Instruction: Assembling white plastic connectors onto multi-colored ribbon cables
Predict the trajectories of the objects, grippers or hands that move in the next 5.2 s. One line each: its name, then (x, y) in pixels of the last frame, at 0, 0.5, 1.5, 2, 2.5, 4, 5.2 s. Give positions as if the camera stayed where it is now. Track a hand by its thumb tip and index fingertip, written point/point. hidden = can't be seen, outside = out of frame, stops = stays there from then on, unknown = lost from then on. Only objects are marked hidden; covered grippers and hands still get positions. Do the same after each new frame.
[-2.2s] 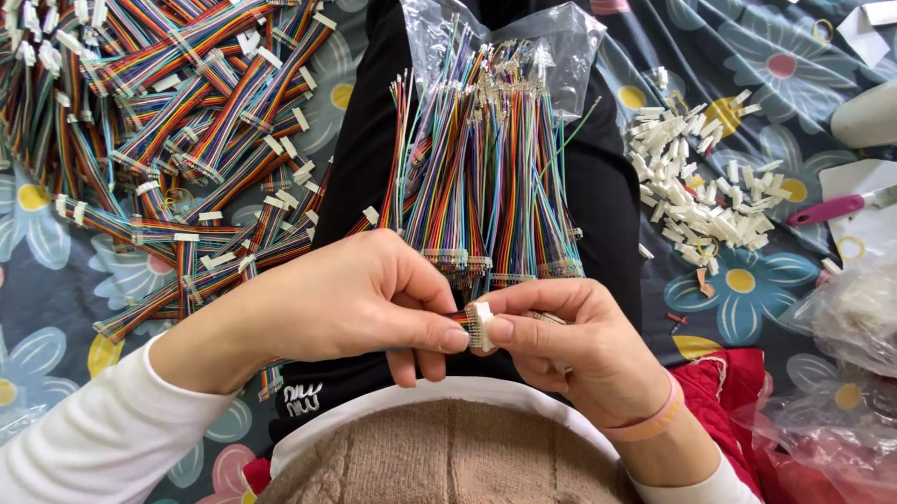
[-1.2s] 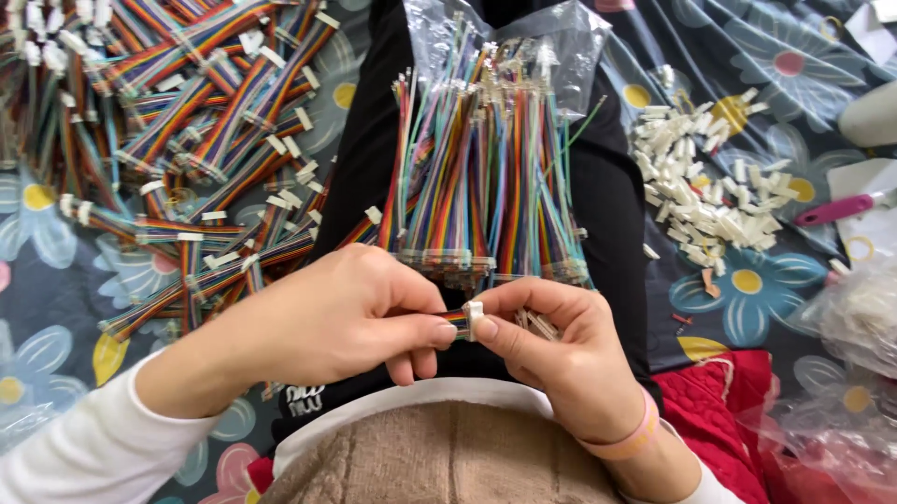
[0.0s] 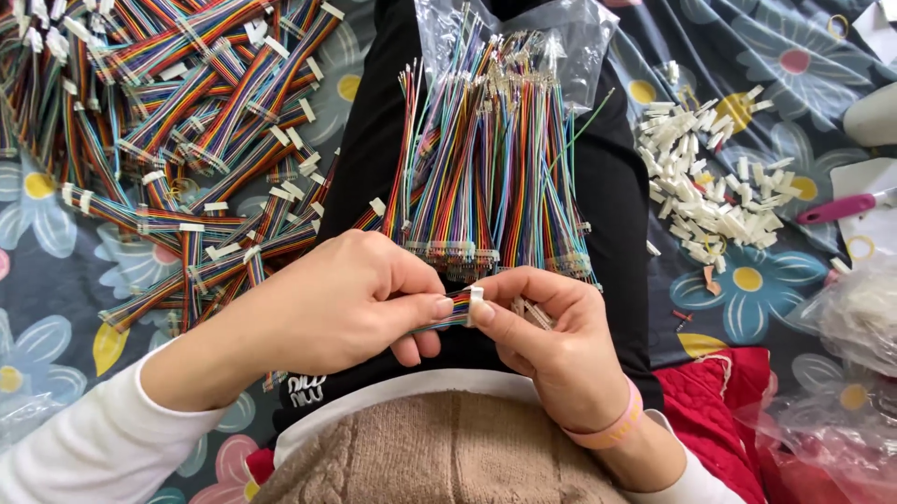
rainbow ribbon cable: (443, 311) (443, 312) (442, 312) (437, 309) (179, 300) hidden (202, 287)
rainbow ribbon cable: hidden hidden hidden hidden hidden (403, 231) (411, 349)
white plastic connector: (475, 304) (473, 309) (466, 307) (457, 302) hidden hidden (235, 231)
handful of white connectors: (533, 314) (531, 313) (524, 313) (517, 312) hidden (493, 347) (546, 322)
left hand: (437, 313)/(437, 346) (429, 317)/(410, 332) (433, 319)/(417, 320) (427, 318)/(407, 321) (436, 260)/(419, 230) (363, 136)/(409, 137) (486, 315)/(502, 321)
right hand: (485, 312)/(476, 303) (489, 317)/(477, 305) (481, 313)/(469, 304) (474, 303)/(454, 306) (474, 309)/(447, 327) (444, 356)/(428, 360) (526, 254)/(511, 276)

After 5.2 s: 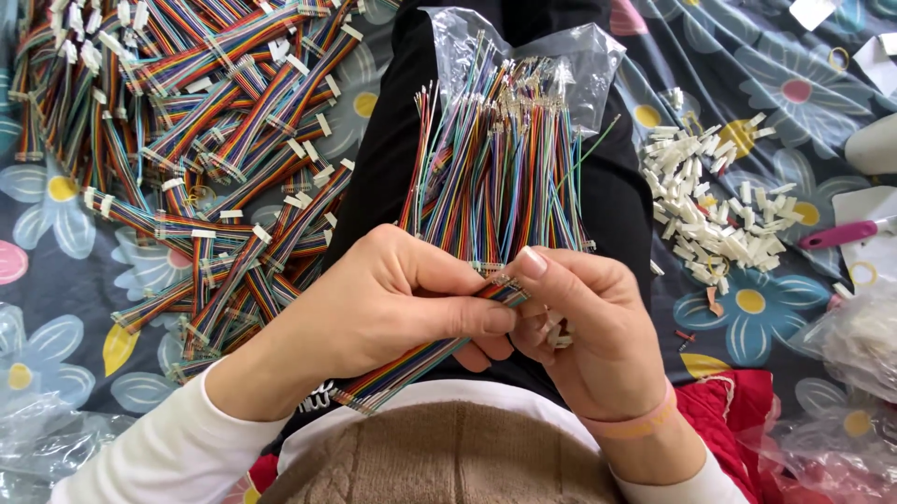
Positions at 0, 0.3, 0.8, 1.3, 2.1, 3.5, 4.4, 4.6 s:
rainbow ribbon cable: (421, 353) (412, 358) (417, 354) (482, 289) (452, 359) (443, 355) (371, 363) (371, 364)
white plastic connector: hidden hidden hidden hidden hidden (471, 328) (487, 337) (486, 337)
handful of white connectors: (555, 330) (549, 345) (546, 336) (552, 368) (524, 327) (533, 376) (551, 370) (549, 370)
left hand: (497, 322)/(512, 328) (489, 323)/(504, 329) (498, 299)/(502, 334) (480, 305)/(480, 337) (483, 352)/(489, 377) (458, 363)/(473, 372) (454, 363)/(443, 387) (454, 363)/(444, 389)
right hand: (537, 263)/(521, 284) (520, 279)/(491, 299) (523, 261)/(489, 278) (519, 304)/(477, 271) (537, 283)/(476, 254) (491, 336)/(471, 326) (509, 343)/(486, 326) (507, 342)/(485, 327)

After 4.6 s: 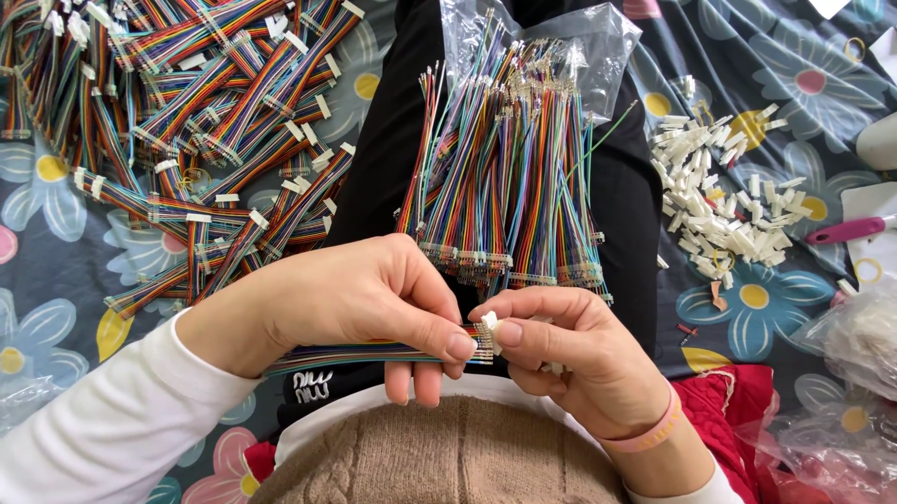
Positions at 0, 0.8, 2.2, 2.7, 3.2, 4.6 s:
rainbow ribbon cable: (376, 354) (373, 354) (462, 312) (430, 344) (456, 310) (436, 323)
white plastic connector: (491, 330) (485, 337) (484, 311) (477, 319) (486, 305) (495, 307)
handful of white connectors: (554, 364) (547, 331) (544, 320) (536, 327) (542, 318) (548, 311)
left hand: (459, 356)/(448, 381) (457, 356)/(445, 377) (468, 332)/(463, 354) (457, 335)/(444, 368) (457, 329)/(447, 357) (462, 293)/(471, 301)
right hand: (512, 335)/(489, 320) (506, 339)/(487, 324) (495, 321)/(483, 309) (487, 329)/(475, 317) (495, 316)/(486, 304) (505, 312)/(496, 300)

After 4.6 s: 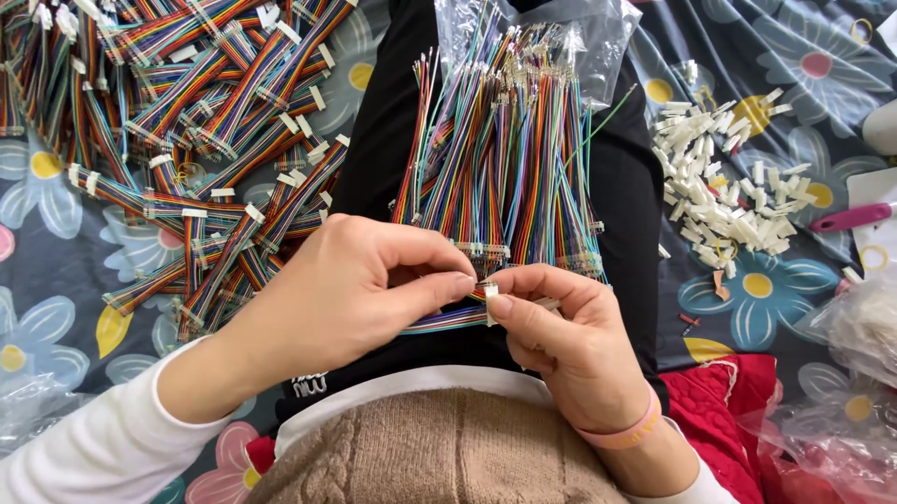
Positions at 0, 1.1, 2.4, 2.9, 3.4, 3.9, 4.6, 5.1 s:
rainbow ribbon cable: (428, 321) (346, 357) (224, 326) (232, 307) (244, 277) stops
rainbow ribbon cable: (419, 144) (419, 144) (419, 144) (424, 161) (460, 224) (454, 185) (451, 196) (495, 182)
white plastic connector: (491, 302) (479, 325) (320, 249) (301, 240) (271, 226) stops
handful of white connectors: (545, 305) (538, 322) hidden hidden (507, 317) (530, 316) (540, 326) (544, 320)
left hand: (457, 288)/(466, 296) (430, 316)/(420, 324) (271, 266)/(260, 272) (400, 228)/(374, 243) (420, 300)/(466, 262) (482, 297)/(511, 271) (413, 132)/(439, 135) (469, 184)/(492, 193)
right hand: (502, 307)/(493, 295) (493, 332)/(480, 314) (509, 298)/(483, 284) (501, 292)/(472, 292) (464, 332)/(441, 318) (482, 312)/(464, 299) (484, 326)/(471, 325) (489, 313)/(481, 321)

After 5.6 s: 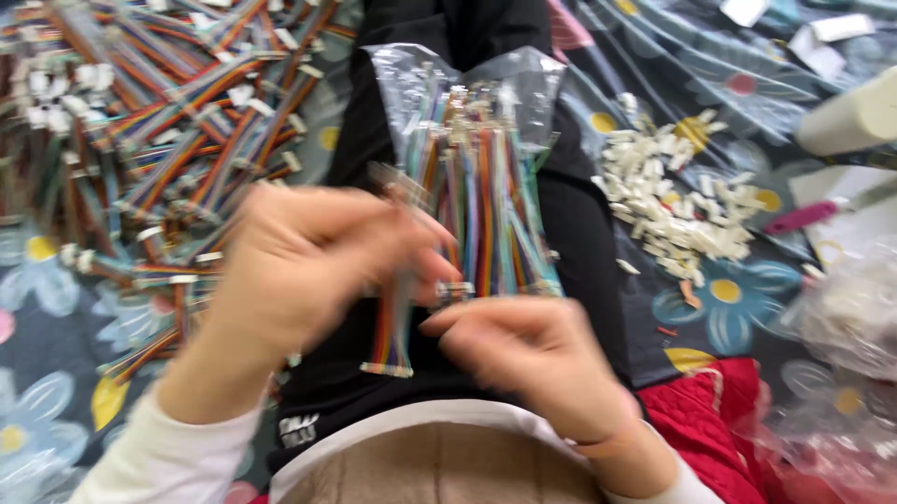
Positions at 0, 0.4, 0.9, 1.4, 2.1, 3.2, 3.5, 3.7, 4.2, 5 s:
rainbow ribbon cable: (395, 277) (411, 358) (399, 369) (396, 367) (396, 368) (393, 368) (393, 365) (392, 367) (392, 363) (399, 359)
handful of white connectors: (518, 327) (541, 306) (530, 305) (522, 296) hidden (521, 342) (519, 342) (516, 344) (515, 338) (514, 335)
left hand: (415, 233)/(440, 243) (458, 323)/(472, 330) (453, 336)/(477, 339) (453, 329)/(470, 335) (452, 335)/(461, 348) (450, 334)/(458, 346) (448, 328)/(462, 334) (451, 334)/(456, 347) (444, 322)/(462, 328) (447, 320)/(457, 337)
right hand: (460, 340)/(437, 334) (490, 295)/(477, 288) (478, 310)/(470, 298) (477, 298)/(465, 285) (491, 291)/(472, 290) (487, 285)/(478, 318) (493, 285)/(469, 297) (483, 286)/(474, 311) (489, 283)/(471, 300) (498, 285)/(472, 287)

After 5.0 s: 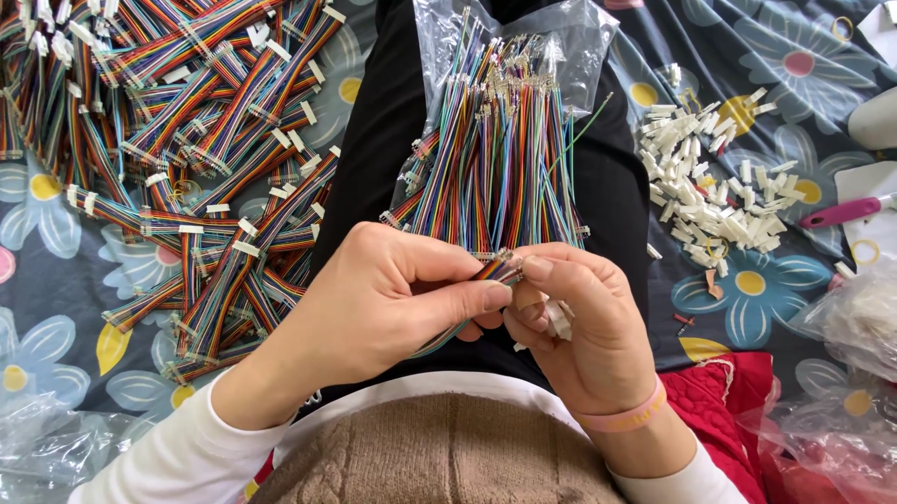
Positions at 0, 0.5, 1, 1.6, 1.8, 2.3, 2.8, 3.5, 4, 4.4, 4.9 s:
rainbow ribbon cable: (442, 333) (433, 344) (423, 349) (441, 302) (443, 311) (461, 276) (461, 277) (420, 332) (390, 335) (437, 331) (452, 330)
white plastic connector: hidden hidden hidden hidden hidden hidden hidden hidden (494, 278) (493, 271) (464, 300)
handful of white connectors: (556, 319) (557, 331) (553, 327) (548, 323) (543, 326) (550, 330) (545, 331) (541, 329) (525, 322) (529, 336) (514, 344)
left hand: (493, 298)/(501, 315) (492, 317)/(495, 331) (491, 309)/(501, 324) (496, 291)/(504, 313) (496, 294)/(503, 314) (485, 284)/(498, 289) (475, 283)/(489, 284) (479, 294)/(494, 300) (446, 301)/(459, 316) (478, 317)/(499, 313) (456, 339)/(469, 353)
right hand: (543, 265)/(515, 266) (526, 267)/(516, 292) (514, 266)/(487, 275) (560, 241)/(495, 260) (529, 260)/(500, 273) (537, 264)/(518, 275) (531, 264)/(509, 272) (529, 260)/(489, 269) (536, 294)/(486, 225) (512, 280)/(475, 234) (489, 316)/(469, 290)

